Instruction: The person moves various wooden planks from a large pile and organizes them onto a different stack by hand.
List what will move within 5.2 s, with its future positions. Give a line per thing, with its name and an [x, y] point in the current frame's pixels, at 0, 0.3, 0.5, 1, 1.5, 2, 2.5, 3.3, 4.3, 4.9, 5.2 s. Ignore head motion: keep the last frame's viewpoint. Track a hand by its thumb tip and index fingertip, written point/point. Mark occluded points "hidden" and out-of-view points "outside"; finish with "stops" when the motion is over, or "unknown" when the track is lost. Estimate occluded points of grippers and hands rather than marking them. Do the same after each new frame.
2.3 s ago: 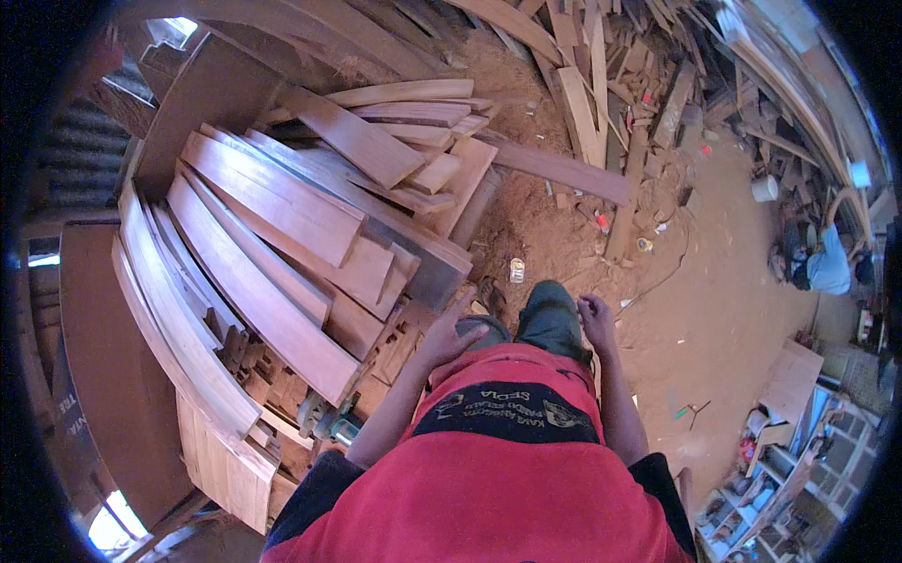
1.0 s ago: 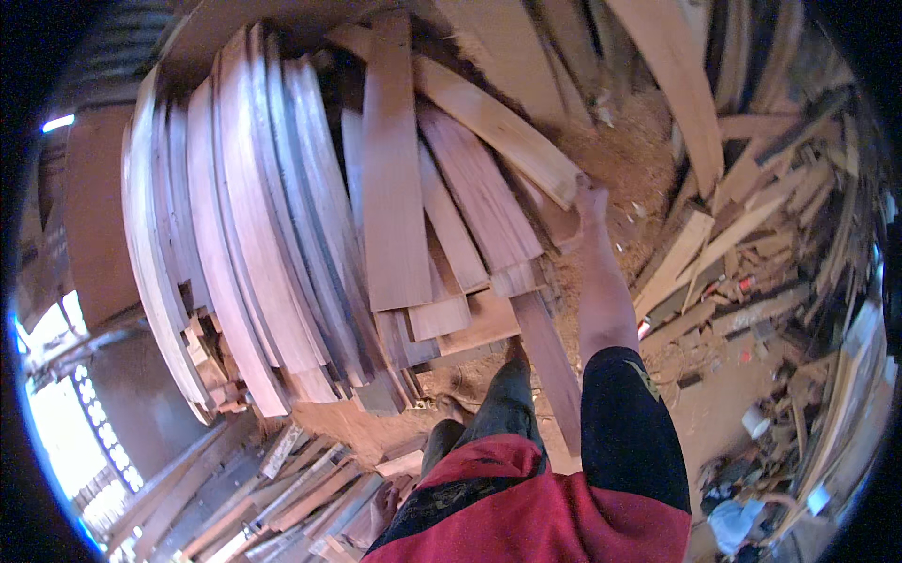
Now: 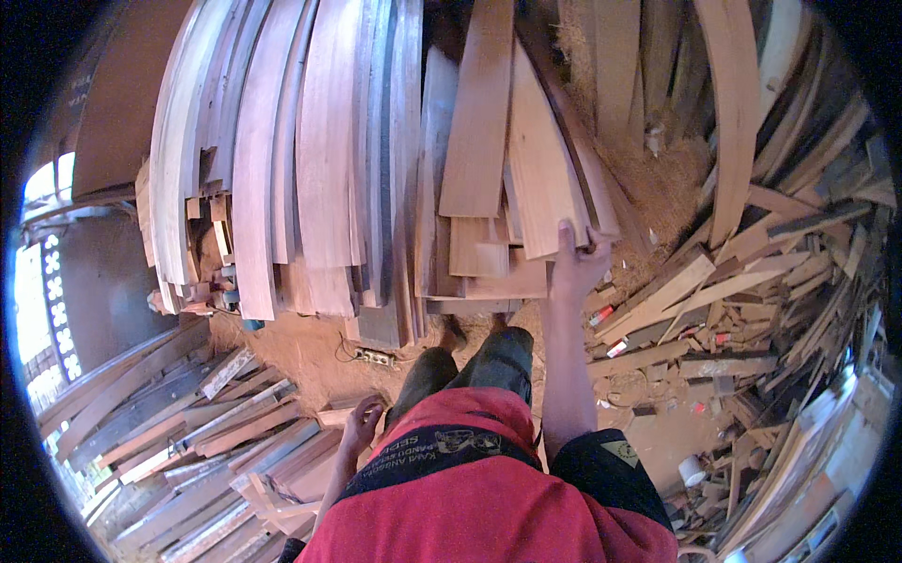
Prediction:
pale yellowish wooden plank: [536, 148] [518, 221] [500, 252] [484, 241] [476, 270] [456, 314] [532, 346] [569, 455] [506, 211] [512, 190] [507, 160]
left hand: [379, 408]/[376, 398] [364, 401]/[360, 391] [362, 393]/[358, 382] [454, 325]/[480, 343] [424, 381]/[455, 380] [395, 412]/[433, 409] [510, 417]/[526, 415] [544, 493]/[563, 481] [372, 428]/[382, 429] [338, 395]/[344, 393] [365, 395]/[362, 389]
right hand: [563, 224]/[585, 230] [519, 332]/[551, 332] [482, 386]/[514, 389] [457, 406]/[495, 398] [450, 496]/[477, 469] [428, 543]/[446, 513] [522, 463]/[546, 437] outside [518, 367]/[530, 335] [506, 344]/[513, 317] [513, 312]/[517, 289]

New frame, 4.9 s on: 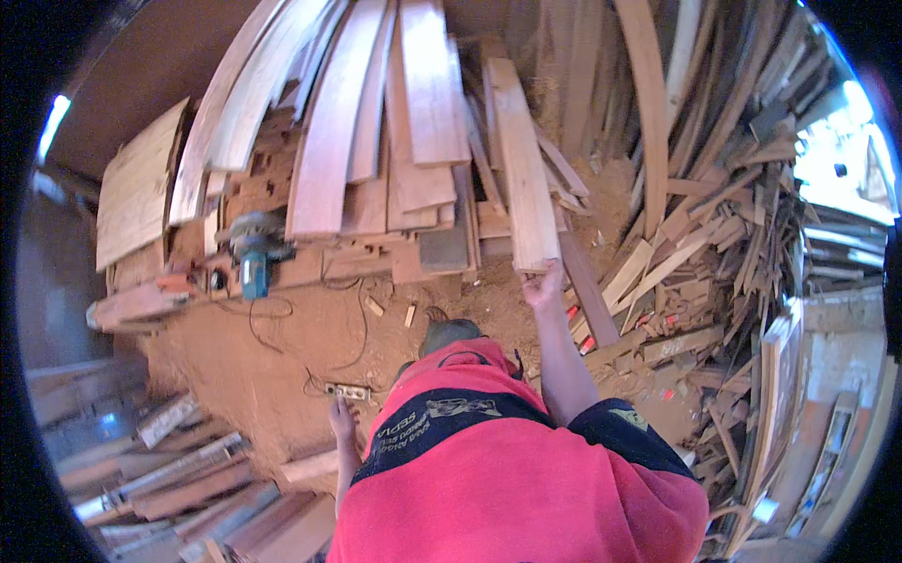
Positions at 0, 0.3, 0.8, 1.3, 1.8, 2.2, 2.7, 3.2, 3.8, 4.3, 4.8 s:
pale yellowish wooden plank: [524, 162] [513, 149] [509, 130] [509, 121] stops
long pinkish wooden plank: [333, 120] [333, 120] [333, 120] [333, 120] [333, 120] [333, 120] [333, 120] [320, 131] [290, 144] [381, 157] [402, 143]
pale grained wooden plank: hidden hidden hidden hidden hidden hidden hidden hidden [284, 135] [284, 135] [304, 123]
left hand: [341, 396]/[346, 397] [370, 397]/[364, 394] [339, 359]/[345, 360] [312, 333]/[319, 337] [291, 341]/[298, 344] [292, 287]/[287, 277] [353, 221]/[325, 175] [301, 213]/[282, 168] [238, 213]/[270, 185] [342, 256]/[330, 218] [314, 195]/[300, 204]
right hand: [547, 258]/[541, 246] [544, 236]/[537, 229] [537, 217]/[523, 224] [479, 165]/[504, 166] [415, 152]/[464, 121] [415, 160]/[460, 128] [409, 164]/[452, 129] [408, 163]/[452, 132] [404, 160]/[451, 129] [392, 232]/[395, 244] [435, 258]/[444, 273]

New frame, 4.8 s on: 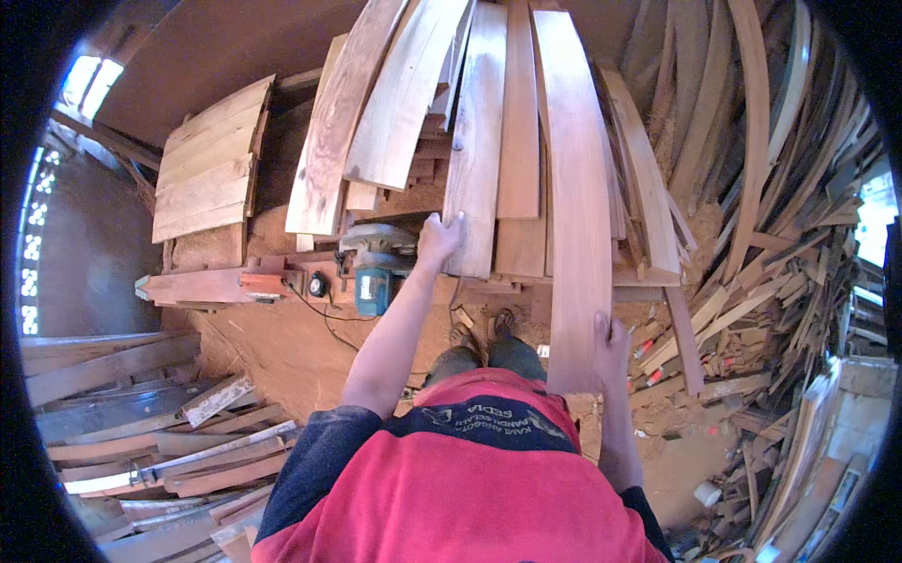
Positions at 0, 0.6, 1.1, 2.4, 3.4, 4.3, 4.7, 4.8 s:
pale yellowish wooden plank: [645, 169] [645, 169] [640, 151] [568, 118] [359, 91] [357, 59] [369, 47] [375, 45]
long pinkish wooden plank: [579, 190] [607, 157] [586, 180] [586, 180] [586, 180] [586, 180] [586, 180] [594, 170]
pale grained wooden plank: [476, 141] [517, 161] [510, 143] [331, 76] hidden [305, 159] stops
left hand: [462, 215]/[437, 218] [454, 291]/[435, 276] [439, 330]/[415, 314] [309, 142]/[311, 135] [377, 117]/[344, 86] [373, 80]/[354, 44] [379, 74]/[363, 41] [381, 80]/[362, 46]
right hand: [599, 317]/[599, 328] [613, 229]/[613, 233] [635, 246]/[671, 230] [575, 334]/[574, 282] [323, 216]/[385, 168] [510, 312]/[519, 309] [604, 308]/[623, 320] [615, 293]/[617, 297]

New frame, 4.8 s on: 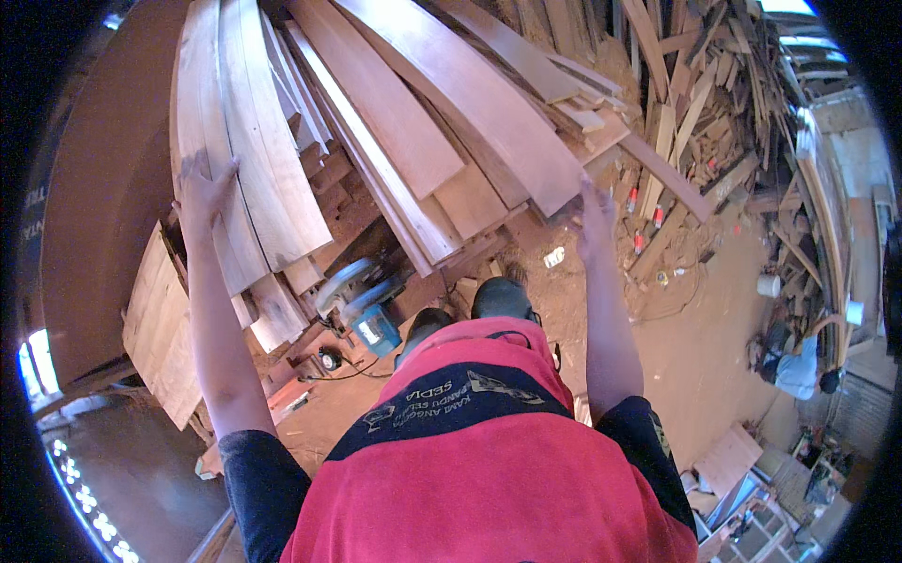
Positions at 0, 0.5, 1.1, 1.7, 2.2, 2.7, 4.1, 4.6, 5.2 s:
pale yellowish wooden plank: [206, 141] [200, 165] stops
long pinkish wooden plank: [479, 91] [546, 120] [620, 205] [398, 419] [312, 411] [234, 371] [236, 287] [292, 339] [292, 339]
short pinkish-brown wooden plank: [383, 96] [383, 96] [383, 96] [383, 96] [383, 96] [383, 96] [383, 96] [383, 96] [364, 94]
left hand: [234, 164]/[196, 151] [391, 155]/[393, 154] [540, 192]/[587, 178] [381, 418]/[395, 340] [328, 405]/[329, 396] [242, 348]/[242, 343] [276, 313]/[279, 309] [278, 317]/[281, 315] [387, 349]/[393, 336]
right hand: [579, 183]/[582, 183] [615, 235]/[611, 220] [697, 354]/[703, 339] [641, 279]/[638, 255] [539, 297]/[535, 267] [417, 379]/[413, 358] [438, 371]/[443, 358] [492, 339]/[496, 329] [427, 160]/[454, 149]

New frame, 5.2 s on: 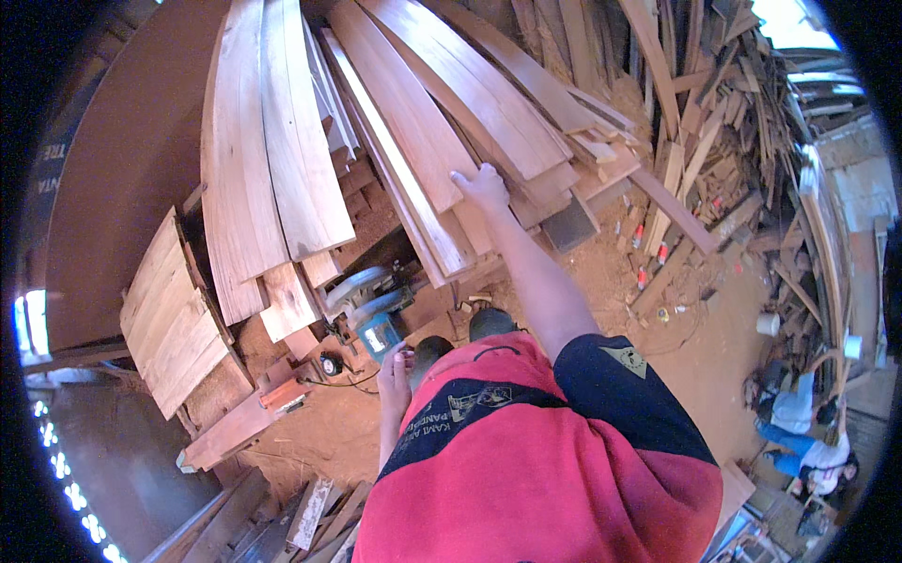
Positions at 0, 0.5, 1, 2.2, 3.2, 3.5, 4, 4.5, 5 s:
short pinkish-brown wooden plank: [402, 106] [423, 113] [395, 147] stops
reddish-brown wooden plank: [479, 84] [479, 84] [479, 84] [504, 149] [458, 143] [357, 142] [195, 342] [200, 353] [188, 337]
left hand: [395, 354]/[401, 343] [425, 307]/[427, 298] [415, 295]/[416, 282] [518, 184]/[516, 188] [499, 172]/[485, 172] [399, 207]/[372, 190] [186, 365]/[192, 354] [201, 358]/[212, 354] [215, 415]/[229, 402]
right hand: [454, 175]/[480, 169] [455, 214]/[469, 200] [455, 237]/[462, 209] [583, 312]/[589, 302] [575, 280]/[583, 271] [532, 277]/[534, 255] [305, 385]/[309, 353] [254, 408]/[261, 398] [225, 384]/[236, 378]

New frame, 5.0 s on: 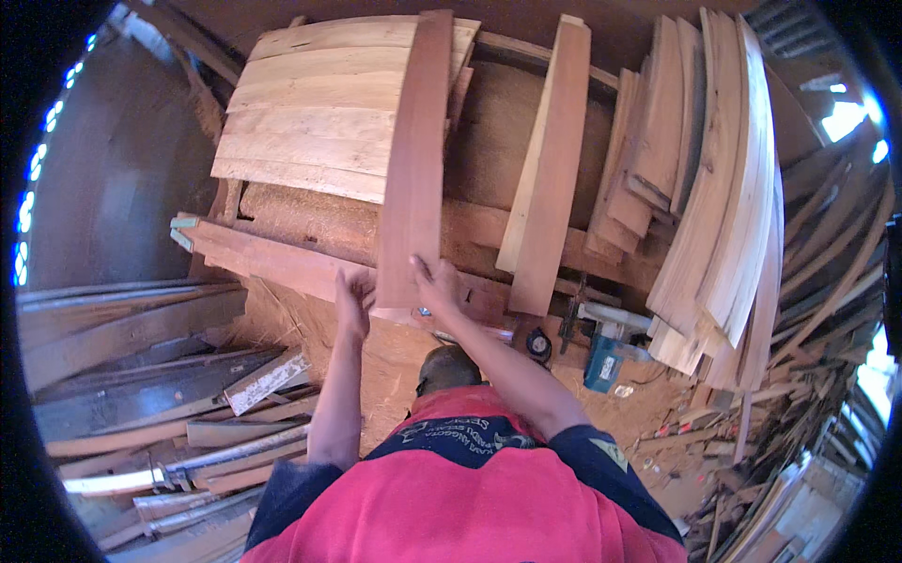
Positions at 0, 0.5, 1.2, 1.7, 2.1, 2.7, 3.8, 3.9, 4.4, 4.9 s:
reddish-brown wooden plank: [417, 162] [401, 138] [453, 129] stops
brown plank with a dark end: [744, 304] [744, 304] [744, 304] [744, 304] [762, 350] [725, 370] [734, 321] [733, 317] [729, 323] [731, 343]
left hand: [348, 265]/[374, 264] [353, 249]/[370, 248] [503, 277]/[499, 267] [610, 393]/[608, 382] [676, 394]/[672, 385] [734, 363]/[719, 364] [745, 363]/[733, 359] [745, 361]/[737, 356] [754, 366]/[744, 353] [746, 360]/[746, 345]
right hand: [416, 257]/[426, 259] [447, 269]/[447, 265] [691, 403]/[692, 400] [731, 365]/[760, 353] [734, 440]/[717, 414] [688, 467]/[684, 467] [710, 446]/[708, 446] [715, 442]/[714, 441] [729, 438]/[731, 438] [733, 453]/[738, 456]

